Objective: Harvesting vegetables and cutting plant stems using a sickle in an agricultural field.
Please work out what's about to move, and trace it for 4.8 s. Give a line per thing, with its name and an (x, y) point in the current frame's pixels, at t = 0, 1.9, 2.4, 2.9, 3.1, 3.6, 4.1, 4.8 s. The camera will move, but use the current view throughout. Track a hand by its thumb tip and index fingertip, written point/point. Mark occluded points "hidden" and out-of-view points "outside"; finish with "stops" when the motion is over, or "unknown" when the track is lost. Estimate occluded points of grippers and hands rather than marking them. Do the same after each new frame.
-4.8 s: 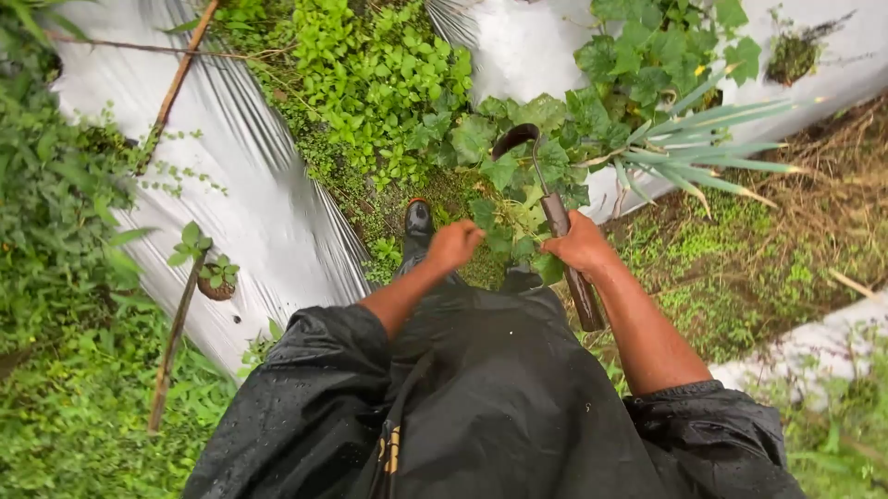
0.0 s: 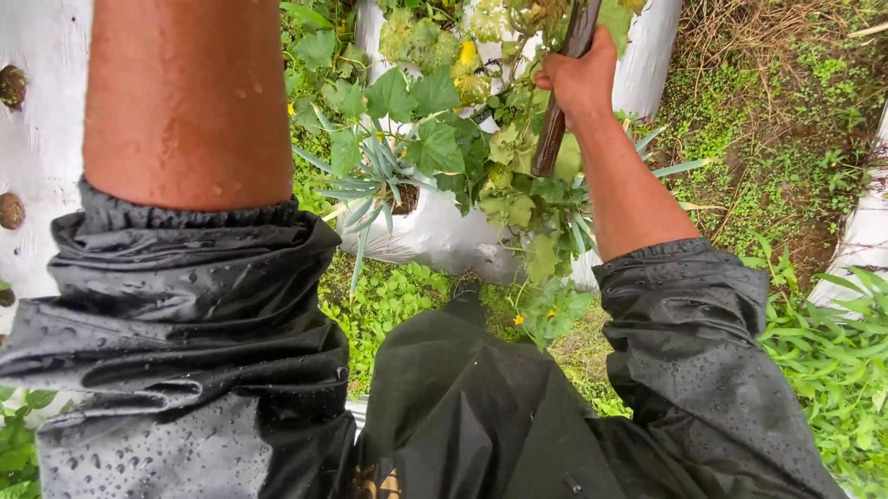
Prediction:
sickle with wooden handle: (577, 49) (580, 109) (595, 228) (608, 269) (603, 272) (586, 297) (576, 274) (516, 321)
cucumber vine with yellowing leaves: (513, 97) hidden hidden hidden (493, 110) (492, 100) (480, 73) (480, 73)
right hand: (546, 66)/(562, 40) (548, 134)/(569, 114) (565, 254)/(584, 237) (580, 295)/(595, 283) (577, 295)/(589, 283) (567, 320)/(581, 307) (558, 301)/(570, 290) (518, 349)/(523, 332)

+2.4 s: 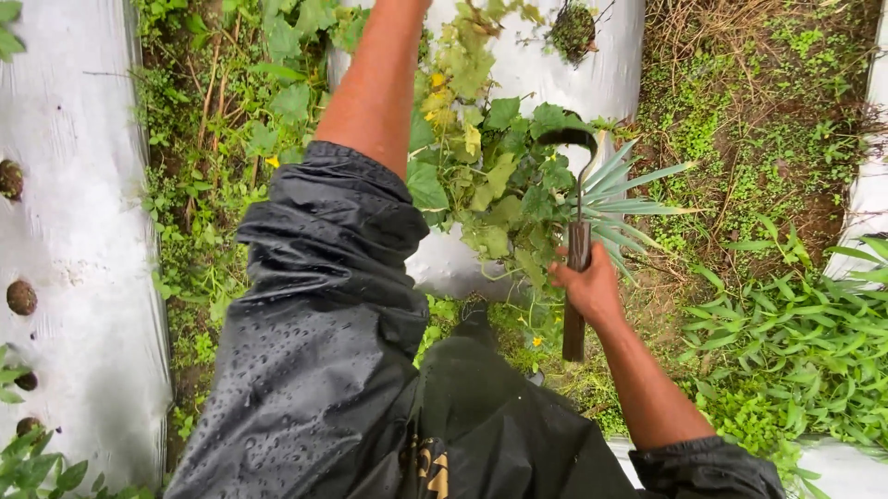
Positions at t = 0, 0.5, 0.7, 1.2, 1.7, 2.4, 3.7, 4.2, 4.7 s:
sickle with wooden handle: (579, 238) (599, 276) (595, 279) (583, 305) (570, 283) (516, 339) (216, 336) (194, 250) (198, 222)
cucumber vine with yellowing leaves: hidden hidden (469, 128) (466, 118) (449, 96) stops
right hand: (553, 268)/(570, 248) (575, 305)/(590, 291) (573, 305)/(583, 291) (568, 331)/(580, 316) (556, 312)/(567, 299) (522, 367)/(526, 348) (223, 360)/(235, 343) (189, 273)/(208, 262) (195, 243)/(207, 238)

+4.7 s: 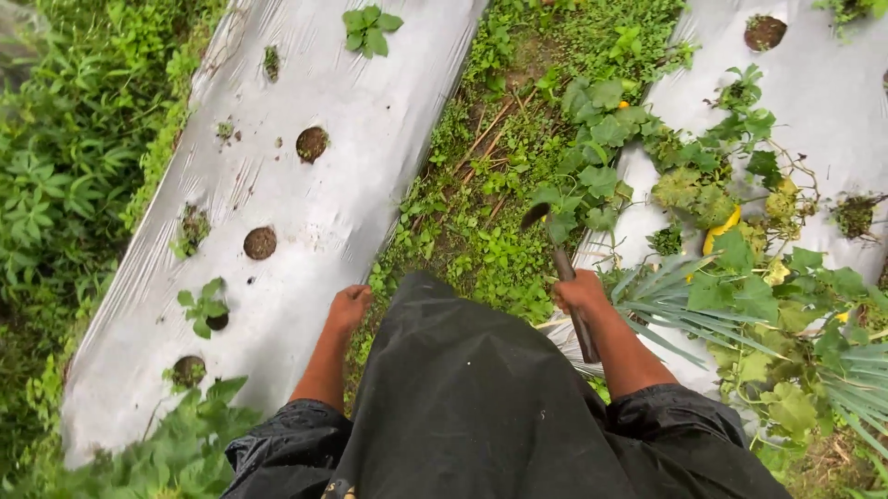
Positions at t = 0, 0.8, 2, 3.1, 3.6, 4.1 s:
sickle with wooden handle: (565, 272) (601, 205) (640, 157) (605, 162) stops
left hand: (368, 289)/(368, 290) (412, 137)/(411, 145) (560, 82)/(558, 92) (579, 104)/(576, 108) (585, 101)/(580, 94) (598, 103)/(608, 96)
right hand: (557, 288)/(560, 286) (584, 219)/(588, 226) (619, 153)/(626, 170) (588, 150)/(593, 163) stops

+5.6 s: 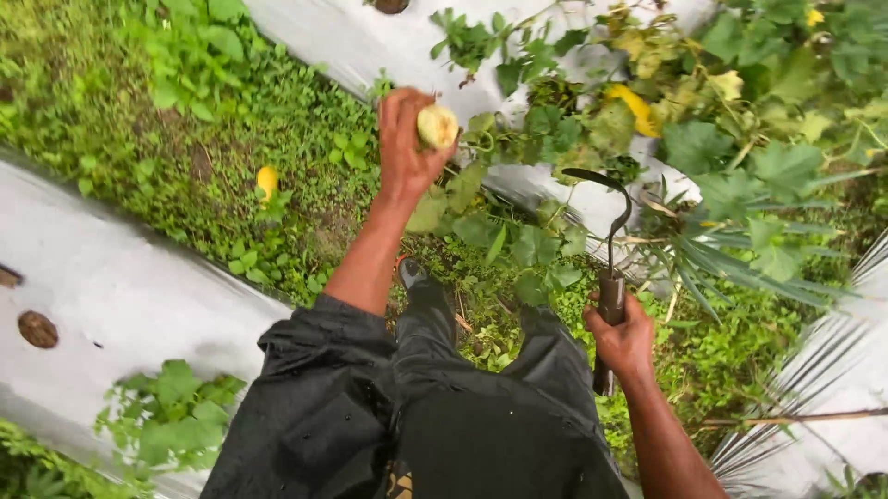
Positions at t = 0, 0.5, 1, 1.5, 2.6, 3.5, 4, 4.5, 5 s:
sickle with wooden handle: (612, 284) (701, 299) (634, 267) (506, 260) (484, 251) (504, 366) (497, 418) (504, 396) (511, 373)
green cucumber: (434, 126) outside outside outside outside stops
left hand: (457, 131)/(433, 101) outside outside outside outside (407, 138)/(407, 131) (438, 246)/(440, 240) (424, 218)/(439, 202) (428, 208)/(441, 204)
right hand: (589, 308)/(602, 301) (676, 324)/(685, 312) (613, 288)/(624, 283) (484, 274)/(498, 282) (460, 258)/(469, 267) (484, 371)/(490, 374) (479, 425)/(488, 427) (484, 404)/(492, 405) (492, 379)/(500, 381)

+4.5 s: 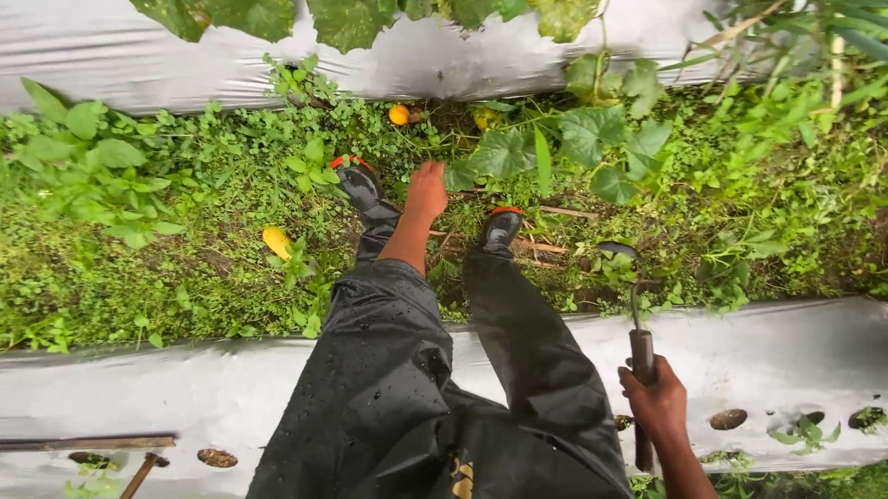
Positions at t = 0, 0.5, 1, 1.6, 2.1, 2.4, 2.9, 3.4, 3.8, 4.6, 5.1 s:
sickle with wooden handle: (641, 349) (637, 320) (635, 324) (645, 327) (640, 338) (639, 335) (630, 336) (625, 352) (674, 362) (700, 345) (692, 292)
yellow cucumber on its vine: (486, 118) (486, 118) (486, 118) (486, 118) (482, 131) (480, 138) (474, 171) (513, 208) (485, 131) outside outside
left hand: (438, 189)/(442, 159) (435, 174)/(446, 159) (474, 214)/(489, 198) (478, 141)/(467, 150) (484, 135)/(470, 131) (484, 139)/(465, 136) (481, 168)/(470, 168) (518, 195)/(504, 204) (503, 136)/(462, 119) outside outside
right hand: (622, 372)/(632, 364) (617, 341)/(628, 333) (614, 346)/(624, 335) (621, 347)/(634, 340) (618, 355)/(631, 352) (616, 352)/(627, 347) (607, 356)/(619, 351) (602, 372)/(612, 364) (645, 384)/(654, 372) (671, 367)/(678, 358) (657, 318)/(670, 313)

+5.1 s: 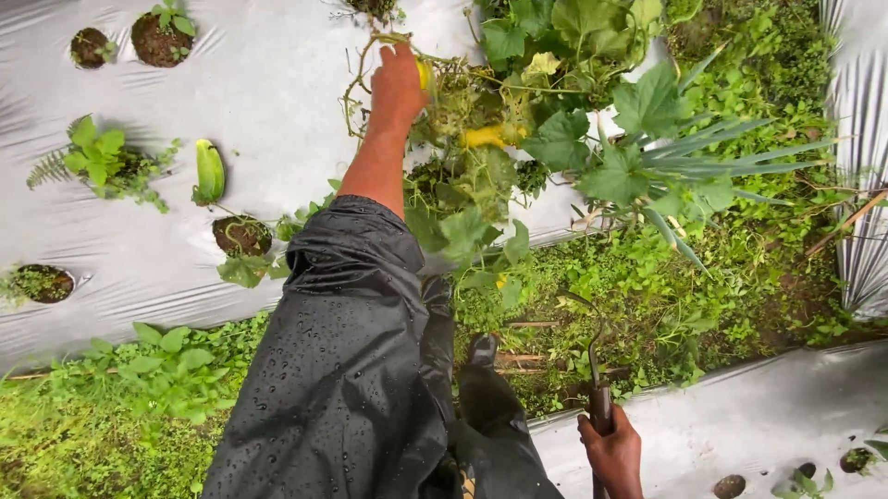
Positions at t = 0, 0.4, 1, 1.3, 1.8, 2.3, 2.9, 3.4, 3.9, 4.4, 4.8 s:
sickle with wooden handle: (599, 395) (583, 381) (577, 350) (532, 295) (487, 305) (489, 382) (395, 497) outside outside outside outside
yellow cucumber on its vine: (422, 78) (381, 97) (375, 111) (375, 111) (375, 111) (375, 111) (375, 111) (375, 111) (375, 111) (375, 111) hidden
left hand: (431, 94)/(404, 46) (394, 88)/(358, 76) (372, 138)/(361, 131) (362, 207)/(356, 198) (355, 324)/(346, 285) (384, 450)/(367, 422) outside outside outside outside outside
right hand: (580, 418)/(592, 412) (568, 409)/(574, 400) (564, 377)/(576, 369) (520, 327)/(532, 314) (480, 345)/(491, 326) (495, 413)/(505, 393) outside/(411, 487) outside outside outside outside

